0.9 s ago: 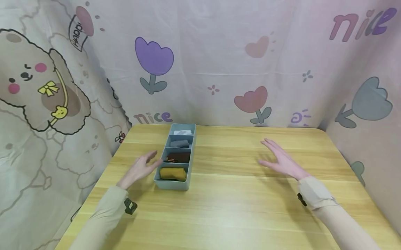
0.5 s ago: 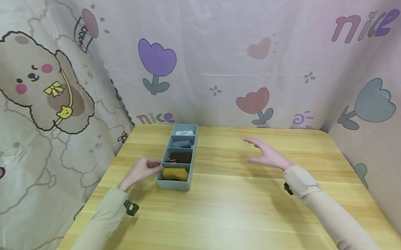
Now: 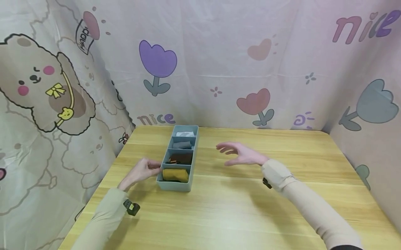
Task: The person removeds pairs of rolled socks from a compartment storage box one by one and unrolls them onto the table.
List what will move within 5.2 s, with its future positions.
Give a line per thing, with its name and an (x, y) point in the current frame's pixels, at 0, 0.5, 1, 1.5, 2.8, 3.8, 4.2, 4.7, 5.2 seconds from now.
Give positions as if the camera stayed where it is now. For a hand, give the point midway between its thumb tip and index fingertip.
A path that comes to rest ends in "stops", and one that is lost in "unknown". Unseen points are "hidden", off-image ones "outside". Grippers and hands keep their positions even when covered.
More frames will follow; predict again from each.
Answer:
left hand: (158, 169) (162, 168) (163, 170) (163, 169) (163, 169) (161, 183) (161, 182) (161, 178) (160, 172)
right hand: (217, 156) (190, 164) (174, 174) (173, 179) (173, 179) (174, 178) (171, 180) (172, 178) (173, 175)

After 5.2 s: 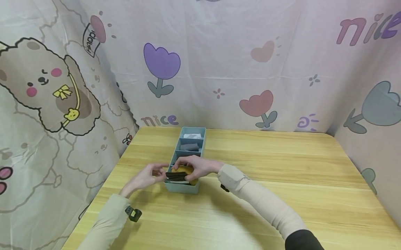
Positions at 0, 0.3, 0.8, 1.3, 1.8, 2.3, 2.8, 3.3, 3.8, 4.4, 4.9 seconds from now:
mustard yellow sock with striped cuff: (181, 173) (184, 170) (213, 160) (229, 164) (232, 164) (238, 162) stops
mustard yellow sock with striped cuff: (181, 173) (184, 170) (213, 161) (229, 166) (232, 166) (238, 164) stops
left hand: (163, 173) (163, 173) (160, 172) (188, 163) (222, 164) (228, 161) (230, 159) (234, 171) (233, 172) stops
right hand: (175, 176) (178, 172) (211, 162) (229, 166) (231, 167) (239, 165) (241, 164) (240, 164) (239, 164) (237, 154) (238, 156)

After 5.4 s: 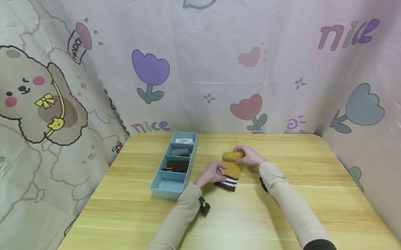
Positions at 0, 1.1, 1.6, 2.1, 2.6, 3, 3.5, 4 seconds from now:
left hand: (223, 177) (223, 178) (223, 179) (223, 179) (222, 179) (222, 181) (222, 185) (222, 187)
right hand: (231, 159) (230, 153) (231, 150) (235, 145) (234, 144) (231, 144) (232, 146) (236, 144)

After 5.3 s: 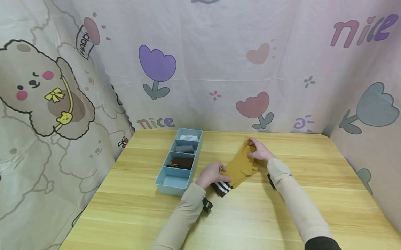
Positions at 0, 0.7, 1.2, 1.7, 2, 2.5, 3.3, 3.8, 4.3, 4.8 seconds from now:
mustard yellow sock with striped cuff: (240, 167) (239, 166) (242, 163) (244, 163) (244, 163) (243, 161) (245, 161) (243, 160) (242, 161) (248, 156)
left hand: (225, 178) (216, 170) (221, 164) (230, 168) (230, 165) (228, 159) (229, 154) (228, 153) (227, 152) (232, 148)
right hand: (246, 146) (253, 153) (257, 157) (258, 163) (261, 167) (261, 171) (264, 173) (258, 175) (254, 177) (262, 167)

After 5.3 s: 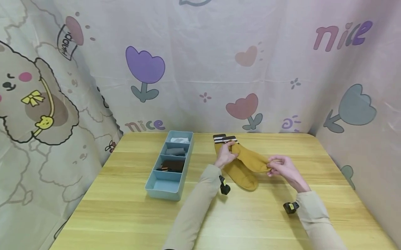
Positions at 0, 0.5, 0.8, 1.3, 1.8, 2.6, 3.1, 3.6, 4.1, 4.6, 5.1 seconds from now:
mustard yellow sock with striped cuff: (248, 157) (254, 161) (254, 162) (253, 160) (250, 157) (251, 156) (253, 156) (258, 155) (267, 156) (272, 154) (275, 155)
mustard yellow sock with striped cuff: (234, 169) (234, 169) (234, 169) (234, 169) (234, 169) (238, 169) (242, 170) (246, 168) (254, 166) (261, 165) (263, 165)
left hand: (233, 150) (240, 154) (239, 156) (237, 155) (236, 155) (242, 160) (243, 159) (250, 162) (259, 162) (264, 159) (265, 158)
right hand: (265, 165) (271, 172) (271, 174) (271, 172) (252, 172) (253, 176) (256, 177) (262, 178) (272, 179) (278, 177) (280, 177)

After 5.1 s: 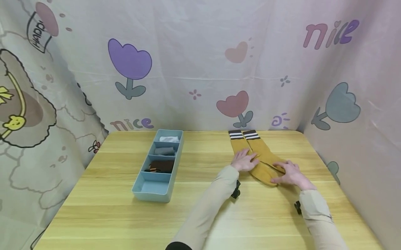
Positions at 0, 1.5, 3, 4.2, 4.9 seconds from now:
left hand: (255, 157) (232, 150) (140, 163) (138, 175) (137, 176)
right hand: (270, 175) (251, 162) (201, 157) (153, 165) (149, 176)

